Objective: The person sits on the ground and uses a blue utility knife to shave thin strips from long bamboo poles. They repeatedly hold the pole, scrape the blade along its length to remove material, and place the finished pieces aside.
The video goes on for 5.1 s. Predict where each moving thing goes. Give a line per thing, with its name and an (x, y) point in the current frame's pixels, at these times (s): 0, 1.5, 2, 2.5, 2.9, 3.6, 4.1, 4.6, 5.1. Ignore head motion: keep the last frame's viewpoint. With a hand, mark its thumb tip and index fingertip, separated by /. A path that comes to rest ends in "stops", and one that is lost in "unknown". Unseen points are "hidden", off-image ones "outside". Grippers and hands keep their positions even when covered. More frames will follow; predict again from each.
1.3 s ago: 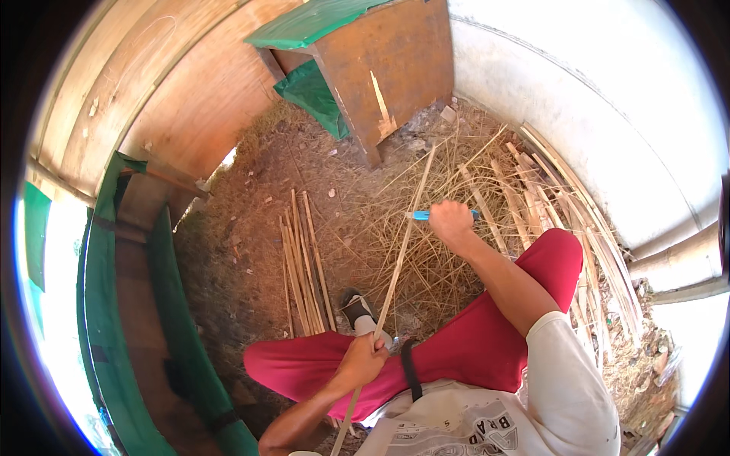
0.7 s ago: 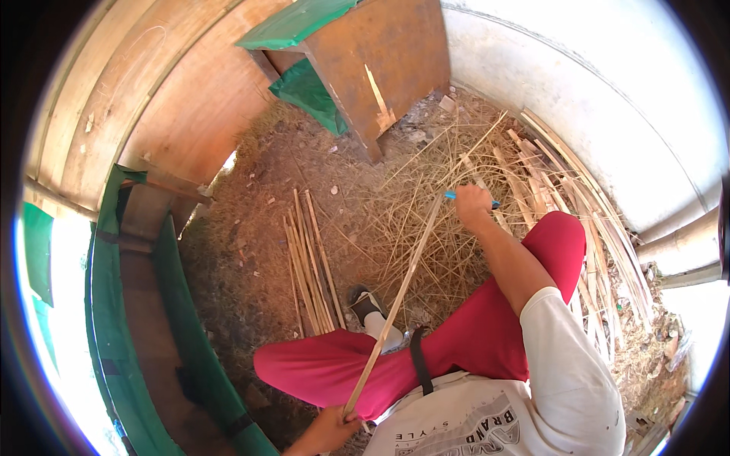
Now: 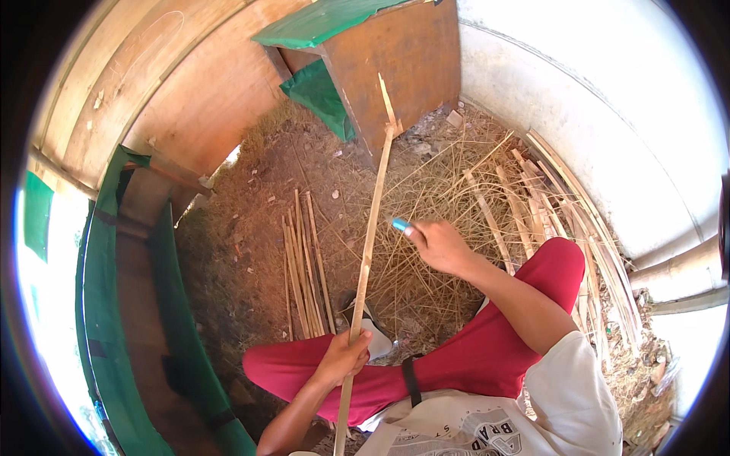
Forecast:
blue utility knife: (406, 229) (394, 254) (414, 224) (443, 210) (446, 198) (416, 223) (421, 212) (415, 237) (409, 241)
long bamboo strip: (363, 283) (367, 288) (376, 298) (385, 309) (339, 291) (383, 269) (391, 257) (384, 270) (380, 292)
left hand: (369, 332)/(367, 342) (366, 348)/(360, 347) (361, 380)/(352, 380) (342, 424)/(331, 425) (340, 407)/(325, 406) (383, 349)/(371, 350) (383, 320)/(373, 336) (390, 317)/(375, 331) (378, 345)/(372, 347)
right hand: (405, 233)/(417, 241) (385, 262)/(395, 256) (406, 227)/(417, 230) (441, 209)/(455, 220) (437, 203)/(450, 215) (395, 230)/(398, 239) (402, 234)/(419, 236) (427, 244)/(435, 244) (423, 238)/(429, 242)

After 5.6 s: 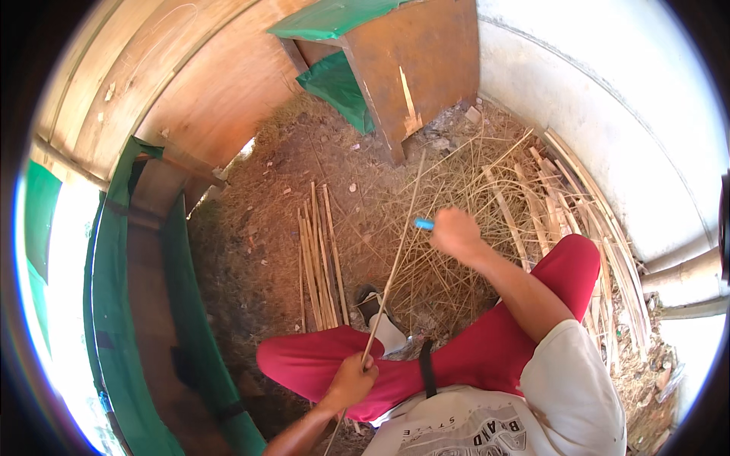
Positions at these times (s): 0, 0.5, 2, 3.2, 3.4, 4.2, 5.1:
blue utility knife: (429, 226) (425, 248) (432, 226) (429, 238) (437, 227) (466, 215) (451, 222)
long bamboo strip: (384, 299) (399, 285) (386, 279) (398, 283) (403, 286) (416, 305) (389, 285)
left hand: (374, 368)/(362, 372) (392, 339)/(387, 342) (379, 352)/(369, 358) (392, 343)/(383, 335) (392, 355)/(384, 348) (360, 422)/(351, 423) (392, 359)/(372, 355)
right hand: (442, 237)/(445, 235) (438, 250)/(442, 253) (443, 236)/(447, 234) (439, 236)/(444, 241) (445, 228)/(449, 231) (477, 216)/(480, 220) (460, 235)/(463, 233)

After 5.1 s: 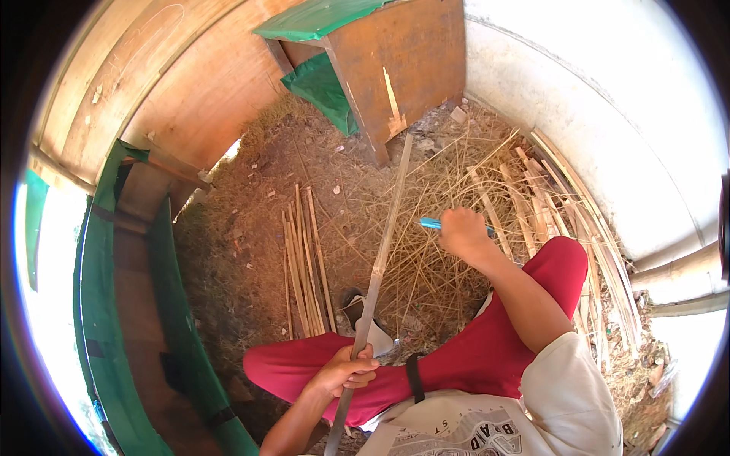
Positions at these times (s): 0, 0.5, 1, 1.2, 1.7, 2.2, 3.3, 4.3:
blue utility knife: (436, 225) (410, 245) (408, 244) (414, 233) (445, 220) (440, 205) (443, 223) (439, 223)
long bamboo strip: (373, 290) (383, 274) (381, 283) (382, 295) (395, 319) (358, 299) (393, 269) (399, 310)
left hand: (377, 364)/(357, 359) (383, 342)/(373, 346) (375, 356)/(368, 357) (371, 376)/(363, 377) (354, 430)/(343, 432) (354, 408)/(334, 407) (393, 348)/(366, 355) (380, 412)/(359, 408)
right hand: (445, 238)/(448, 236) (424, 251)/(429, 249) (421, 240)/(426, 245) (426, 232)/(430, 235) (451, 220)/(455, 221) (441, 217)/(448, 223) (433, 234)/(444, 242) (447, 224)/(451, 226)

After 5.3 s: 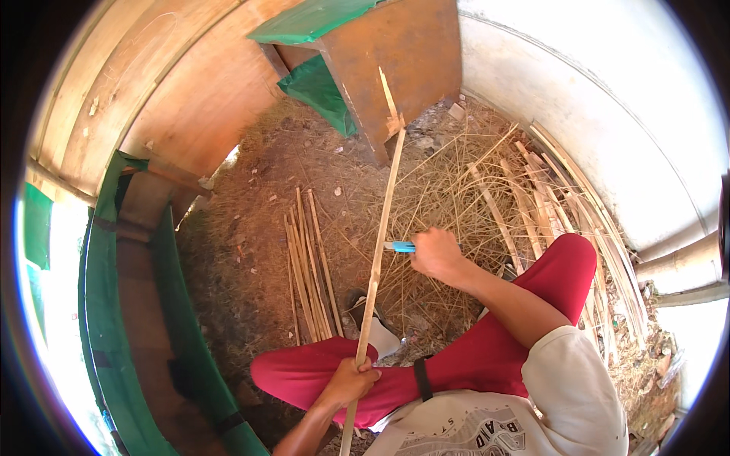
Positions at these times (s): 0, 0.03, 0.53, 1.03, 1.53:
blue utility knife: (407, 247) (408, 248) (418, 244) (448, 217) (452, 212)
long bamboo strip: (373, 287) (376, 287) (397, 287) (402, 321) (345, 316)
left hand: (380, 375)/(358, 375) (382, 372)/(361, 372) (400, 366)/(381, 365) (374, 442)/(356, 442) (338, 442)/(323, 445)
right hand: (422, 250)/(424, 251) (422, 251)/(424, 252) (429, 242)/(434, 244) (457, 218)/(460, 220) (458, 222)/(463, 220)

